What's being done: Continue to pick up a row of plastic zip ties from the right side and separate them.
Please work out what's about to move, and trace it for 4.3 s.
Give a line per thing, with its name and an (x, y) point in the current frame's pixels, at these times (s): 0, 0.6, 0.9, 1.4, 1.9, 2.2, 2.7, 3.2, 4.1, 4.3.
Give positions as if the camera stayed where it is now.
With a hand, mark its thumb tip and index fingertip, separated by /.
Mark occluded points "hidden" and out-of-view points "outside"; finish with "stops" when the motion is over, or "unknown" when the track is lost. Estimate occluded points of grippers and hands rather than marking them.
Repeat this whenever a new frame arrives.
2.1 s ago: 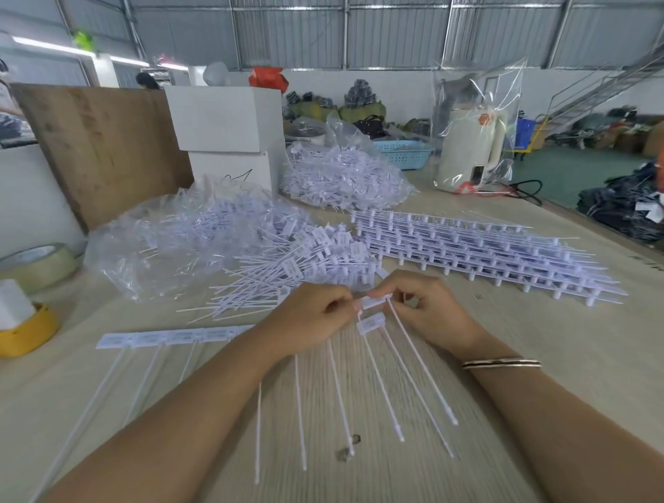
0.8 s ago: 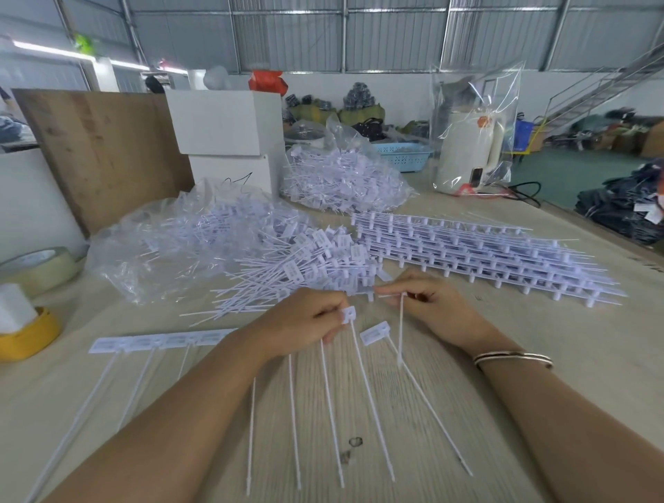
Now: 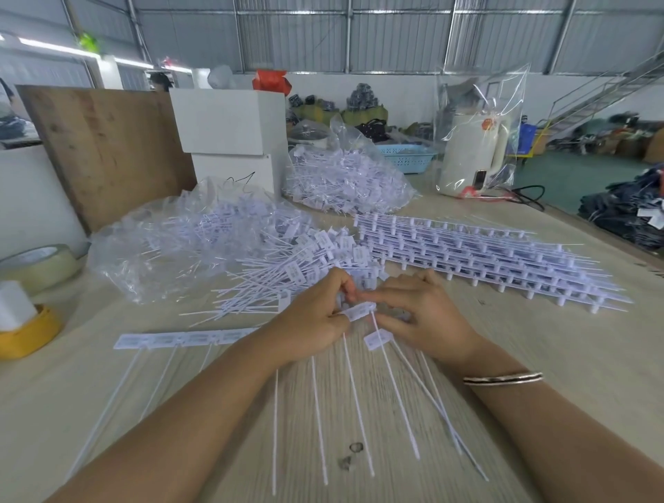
single white zip tie: (392, 379) (407, 354) (387, 295) (404, 284) (400, 360) (404, 397) hidden hidden hidden hidden
left hand: (346, 313)/(356, 298) (350, 315)/(352, 322) (360, 319)/(355, 315) (363, 318)/(358, 314) (336, 314)/(353, 322) (342, 310)/(360, 308) (351, 305)/(367, 285) (352, 302)/(337, 329) (364, 327)/(344, 333) (369, 320)/(347, 328)
right hand: (370, 317)/(354, 294) (370, 316)/(358, 306) (369, 310)/(377, 318) (371, 305)/(373, 321) (390, 303)/(372, 282) (374, 321)/(359, 316) (367, 320)/(358, 288) (367, 314)/(365, 299) (370, 309)/(368, 318) (372, 300)/(373, 317)

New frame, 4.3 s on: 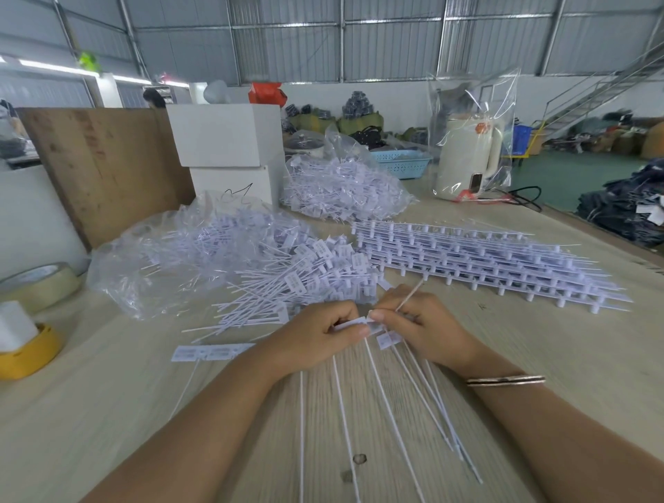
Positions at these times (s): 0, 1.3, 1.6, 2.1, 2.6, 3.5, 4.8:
row of white zip ties: (254, 353) (269, 350) (264, 352) (294, 351) (295, 357) (298, 363) (328, 359)
left hand: (368, 328)/(347, 337) (352, 311)/(365, 298) (353, 307)/(346, 332) (356, 318)/(345, 331) (359, 327)/(343, 340) (346, 333)/(350, 347) (359, 301)/(353, 315)
right hand: (370, 308)/(373, 325) (364, 339)/(355, 319) (377, 317)/(374, 311) (367, 321)/(374, 312) (364, 326)/(365, 323) (399, 309)/(373, 305) (373, 308)/(366, 309)

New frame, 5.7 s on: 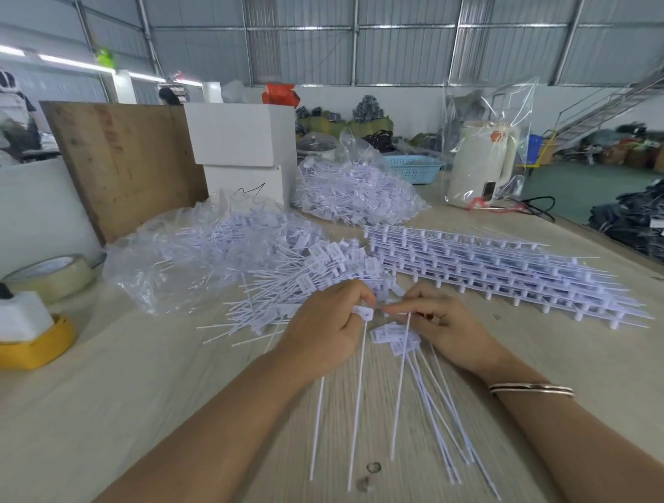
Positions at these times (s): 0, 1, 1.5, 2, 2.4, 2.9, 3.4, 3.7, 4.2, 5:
row of white zip ties: (348, 358) (340, 375) (341, 375) (334, 379) (337, 369) (347, 385) (362, 365) (371, 360) (375, 360) (317, 379)
left hand: (355, 305)/(373, 298) (371, 304)/(368, 323) (382, 310)/(381, 308) (367, 299)/(373, 304) (345, 301)/(366, 269) (373, 322)/(387, 278) (368, 300)/(361, 319) (370, 303)/(370, 319) (379, 307)/(377, 314) (352, 302)/(369, 313)
right hand: (403, 317)/(381, 299) (388, 316)/(385, 308) (399, 295)/(410, 321) (439, 272)/(436, 303) (411, 321)/(383, 325) (378, 331)/(374, 313) (391, 312)/(388, 304) (384, 314)/(378, 304) (399, 300)/(398, 314) (407, 295)/(400, 308)

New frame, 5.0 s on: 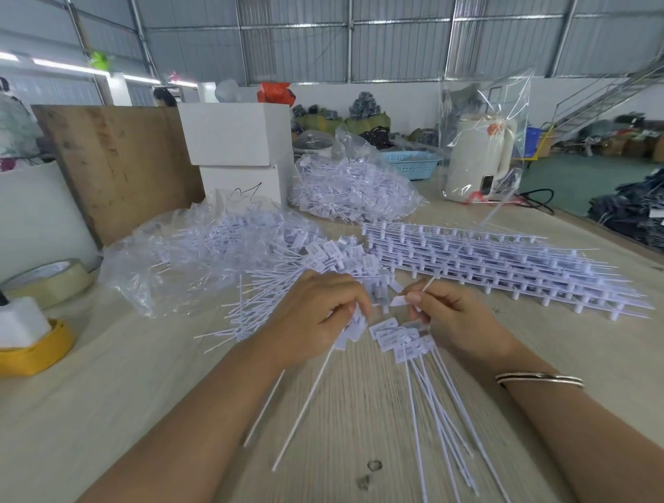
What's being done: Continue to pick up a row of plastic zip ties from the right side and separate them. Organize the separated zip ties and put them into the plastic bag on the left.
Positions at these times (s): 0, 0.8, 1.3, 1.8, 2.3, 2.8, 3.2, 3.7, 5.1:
row of white zip ties: (316, 379) (374, 366) (374, 362) (383, 367) (349, 374) (353, 378) hidden hidden hidden
bunch of separated white zip ties: (423, 384) (423, 384) (423, 384) (423, 384) (423, 384) (423, 384) (414, 378) (372, 342) (393, 328)
left hand: (350, 300)/(367, 311) (357, 310)/(369, 261) (375, 301)/(364, 314) (378, 302)/(378, 306) (376, 307)/(375, 313) (375, 305)/(375, 289) (377, 313)/(328, 360) (384, 361)/(357, 344) (377, 338)/(385, 323)
right hand: (406, 292)/(398, 305) (378, 329)/(362, 312) (379, 317)/(376, 299) (388, 306)/(378, 303) (418, 280)/(408, 293) (412, 319)/(374, 315) (456, 341)/(461, 365) (416, 350)/(389, 365) (448, 267)/(433, 258)

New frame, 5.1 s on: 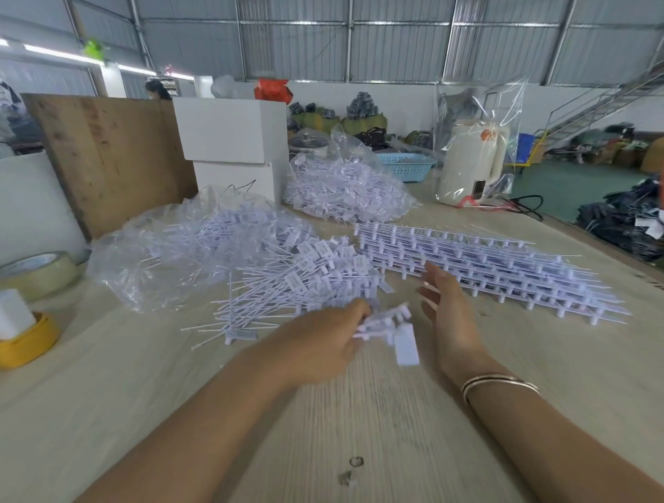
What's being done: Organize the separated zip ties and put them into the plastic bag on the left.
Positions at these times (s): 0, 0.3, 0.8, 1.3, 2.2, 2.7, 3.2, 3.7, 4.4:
bunch of separated white zip ties: (379, 327) (331, 232) hidden hidden hidden hidden hidden hidden hidden
pile of loose white zip ties: (303, 282) (303, 282) (322, 285) (328, 279) (314, 279) stops
left hand: (364, 337)/(373, 322) (310, 248)/(325, 212) (306, 344)/(310, 255) (297, 308)/(319, 255) (315, 322)/(314, 313) (316, 310)/(310, 312) (392, 282)/(394, 285) (431, 254)/(436, 250) (426, 255)/(431, 254)
right hand: (436, 269)/(421, 260) (419, 270)/(403, 266) (413, 273)/(395, 268) (411, 274)/(394, 271) (401, 280)/(383, 284) (400, 282)/(381, 280) (452, 272)/(427, 270) (459, 272)/(435, 269) (451, 274)/(430, 273)

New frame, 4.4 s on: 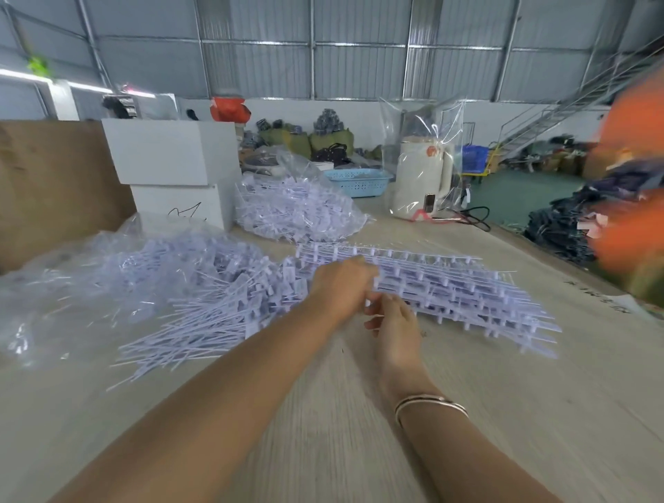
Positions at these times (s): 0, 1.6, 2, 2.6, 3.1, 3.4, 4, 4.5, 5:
row of white zip ties: (436, 301) (422, 334) (443, 347) (266, 405) (208, 403) (201, 387) (187, 400) (142, 432) (108, 437)
single white zip tie: hidden hidden hidden hidden hidden hidden hidden (350, 434) (373, 389)
left hand: (365, 278)/(371, 276) (349, 304)/(364, 293) (362, 298)/(380, 291) (274, 292)/(277, 269) (251, 323)/(282, 315) (240, 306)/(274, 286) (291, 324)/(289, 334) (284, 363)/(266, 380) (276, 366)/(264, 376)
right hand: (387, 297)/(366, 298) (348, 331)/(356, 321) unknown

